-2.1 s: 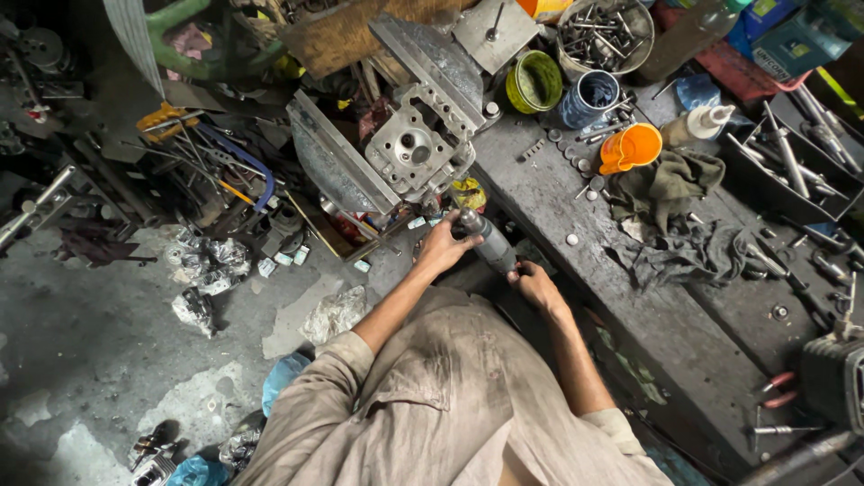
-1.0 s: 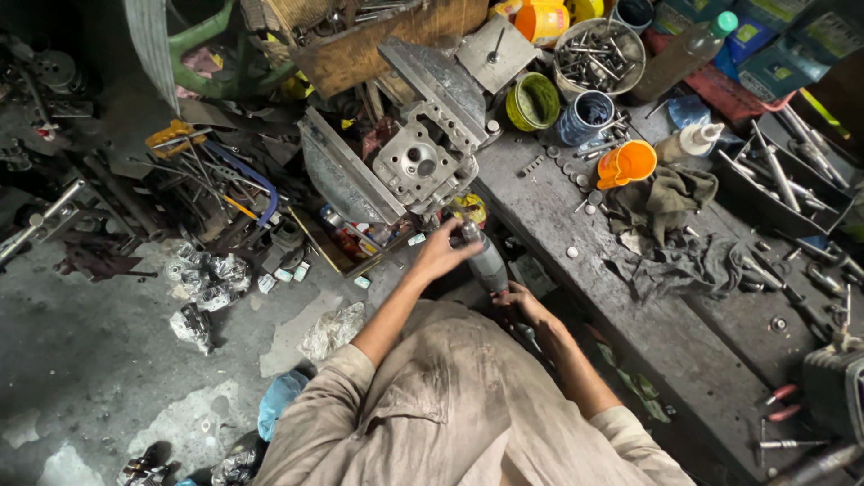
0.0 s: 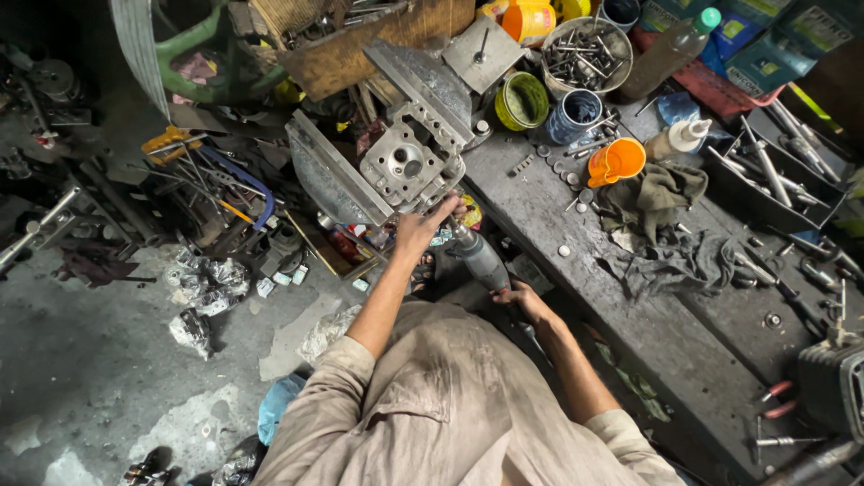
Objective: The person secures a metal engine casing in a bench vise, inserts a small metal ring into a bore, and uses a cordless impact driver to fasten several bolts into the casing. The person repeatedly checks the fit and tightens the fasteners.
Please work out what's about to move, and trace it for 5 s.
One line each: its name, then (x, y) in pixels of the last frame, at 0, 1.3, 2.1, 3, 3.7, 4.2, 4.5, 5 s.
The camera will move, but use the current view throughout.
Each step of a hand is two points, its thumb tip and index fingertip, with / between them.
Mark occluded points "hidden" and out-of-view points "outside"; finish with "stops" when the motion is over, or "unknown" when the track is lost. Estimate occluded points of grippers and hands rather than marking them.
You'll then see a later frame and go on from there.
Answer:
grey electric drill: (483, 263) (484, 262) (484, 262) (485, 262) (485, 259) (487, 258) (487, 248) (477, 217)
engine valve with dark round head: (412, 169) (414, 168) (414, 167) (413, 169) (412, 169) (414, 166) (425, 154) (432, 123)
left hand: (453, 201)/(452, 193) (445, 208)/(445, 199) (445, 210)/(445, 201) (437, 208)/(434, 195) (454, 207)/(451, 195) (454, 202)/(451, 194) (454, 196)/(451, 187) (448, 181)/(448, 176)
right hand: (495, 295)/(488, 285) (499, 299)/(494, 289) (498, 297)/(492, 282) (498, 295)/(491, 284) (499, 295)/(491, 279) (501, 288)/(494, 278) (501, 278)/(498, 267) (455, 234)/(452, 230)

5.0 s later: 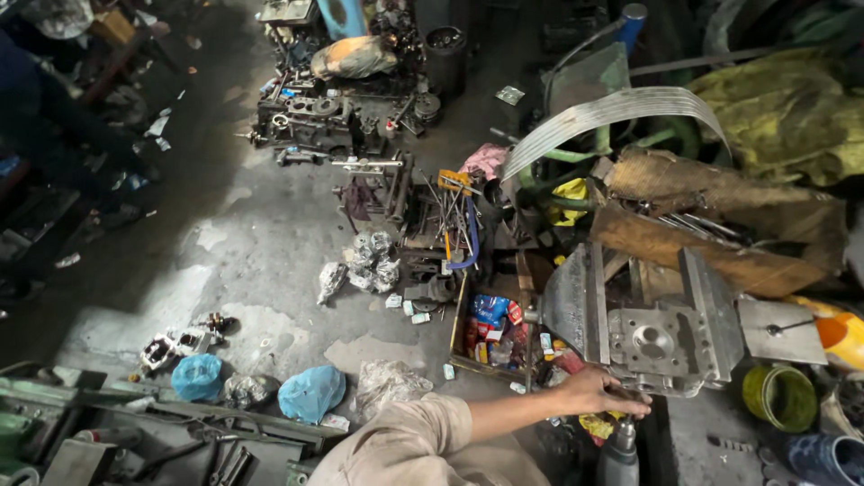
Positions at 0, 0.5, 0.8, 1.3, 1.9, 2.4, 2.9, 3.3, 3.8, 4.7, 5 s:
grey electric drill: (620, 462) (619, 484) outside outside outside outside outside outside outside outside outside
engine valve with dark round head: (651, 350) (652, 356) (642, 363) (625, 371) (627, 371) (629, 371) (628, 372) (628, 371) (625, 370) (606, 365) (606, 365)
left hand: (640, 414)/(641, 409) (638, 420)/(644, 414) (635, 430)/(639, 425) (628, 441)/(631, 433) (625, 427)/(628, 418) (625, 427)/(632, 415) (624, 427)/(629, 415) (615, 427)/(605, 404) (617, 424)/(618, 414) (612, 477)/(630, 467) outside/(634, 463)
right hand: (586, 452)/(584, 444) (590, 473)/(585, 463) outside outside stops

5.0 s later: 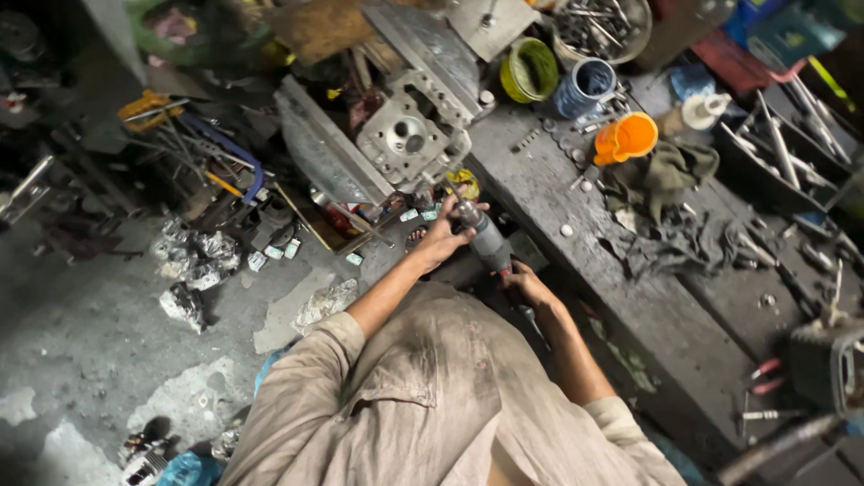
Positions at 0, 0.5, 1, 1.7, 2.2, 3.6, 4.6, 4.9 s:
grey electric drill: (489, 243) (487, 249) (484, 260) (558, 334) (696, 335) (704, 310) stops
engine valve with dark round head: (414, 143) (414, 143) (414, 143) (414, 143) (414, 143) (414, 143) (402, 149) (398, 149)
thin dark lapping rod: (454, 190) (443, 196) (443, 206) (466, 250) (482, 280) (421, 191) hidden hidden
left hand: (478, 232)/(476, 198) (475, 235)/(472, 204) (473, 246)/(475, 219) (544, 325)/(552, 293) (491, 283)/(496, 279) (414, 180)/(428, 170) (422, 170)/(430, 156) (421, 174)/(429, 160)
right hand: (502, 280)/(493, 265) (497, 281)/(494, 269) (498, 290)/(491, 271) (560, 390)/(549, 360) (671, 360)/(654, 362) (416, 201)/(426, 190) (421, 140)/(453, 118) (420, 136)/(454, 115)

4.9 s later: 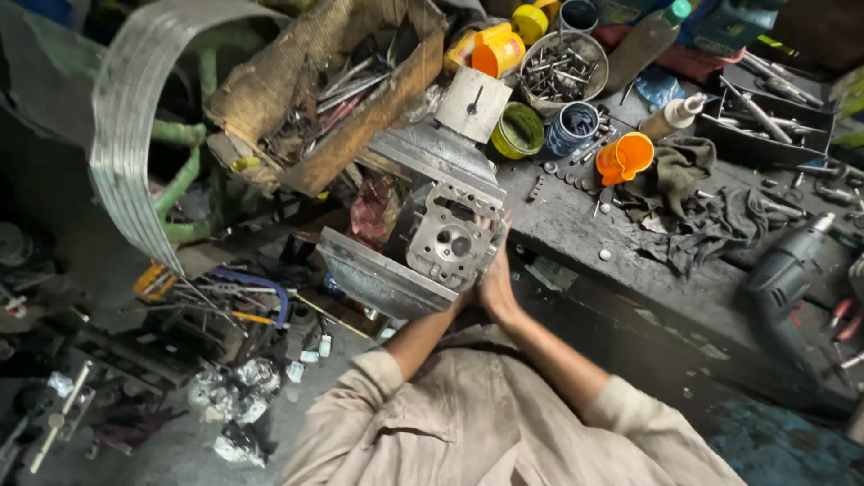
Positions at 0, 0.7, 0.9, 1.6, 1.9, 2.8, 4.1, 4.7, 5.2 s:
right hand: (486, 232)/(503, 199) (493, 208)/(522, 176) (481, 226)/(488, 200) (492, 215)/(518, 185) (496, 210)/(520, 175) (503, 202)/(531, 173) (508, 201)/(527, 175) (498, 225)/(504, 192) (491, 233)/(505, 197)

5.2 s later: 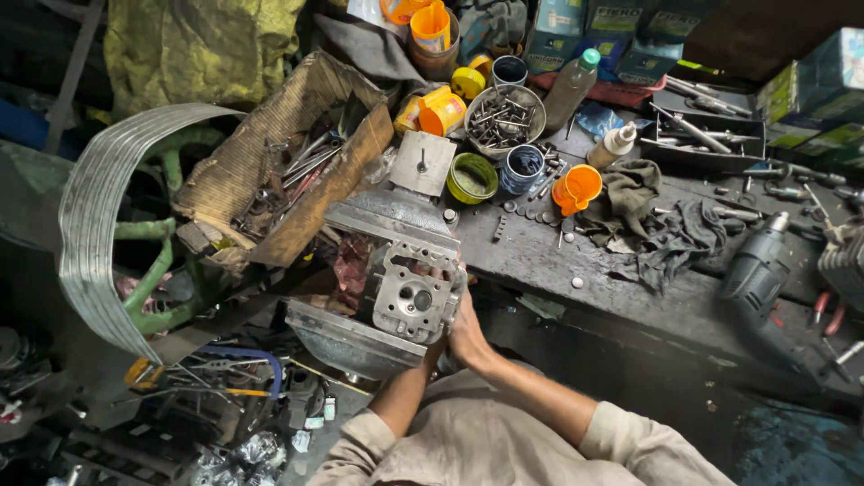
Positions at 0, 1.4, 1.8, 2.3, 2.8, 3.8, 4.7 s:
right hand: (446, 287)/(458, 248) (448, 284)/(448, 250) (453, 280)/(460, 245) (443, 284)/(446, 248) (461, 263)/(465, 228) (458, 253)/(474, 217) (453, 253)/(474, 215)

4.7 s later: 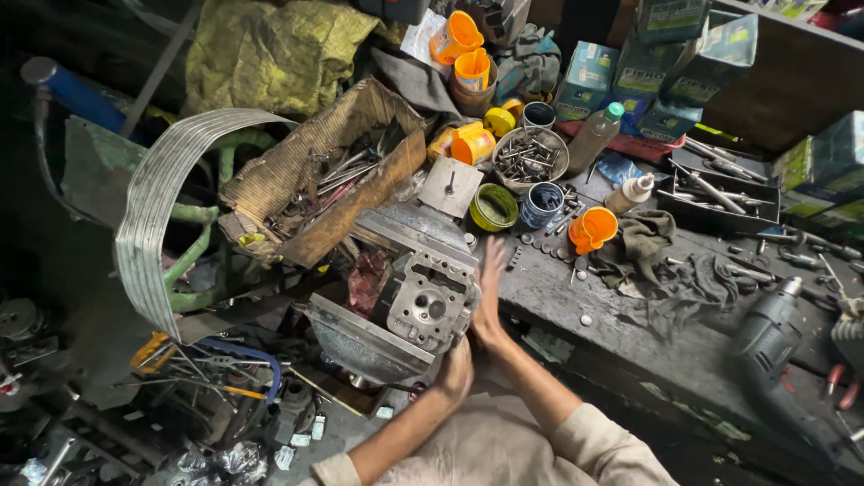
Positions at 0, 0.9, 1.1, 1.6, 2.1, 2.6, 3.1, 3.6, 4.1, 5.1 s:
engine valve with dark round head: (436, 309) (436, 309) (435, 312) (436, 313) (427, 319) (427, 319) (427, 319) (427, 319) (415, 324) hidden
left hand: (457, 321)/(459, 304) (455, 323)/(456, 305) (452, 312)/(450, 295) (450, 313)/(450, 298) (449, 361)/(457, 364) (423, 372)/(428, 380) (461, 421)/(470, 408) (399, 410)/(403, 393) (430, 356)/(437, 330) (311, 346)/(337, 318)
right hand: (466, 273)/(490, 240) (468, 269)/(492, 238) (457, 299)/(475, 269) (455, 307)/(460, 276) (467, 326)/(457, 292) (457, 395)/(462, 391) (530, 311)/(543, 290) (480, 349)/(461, 333) (473, 355)/(466, 339) (570, 299)/(575, 282)

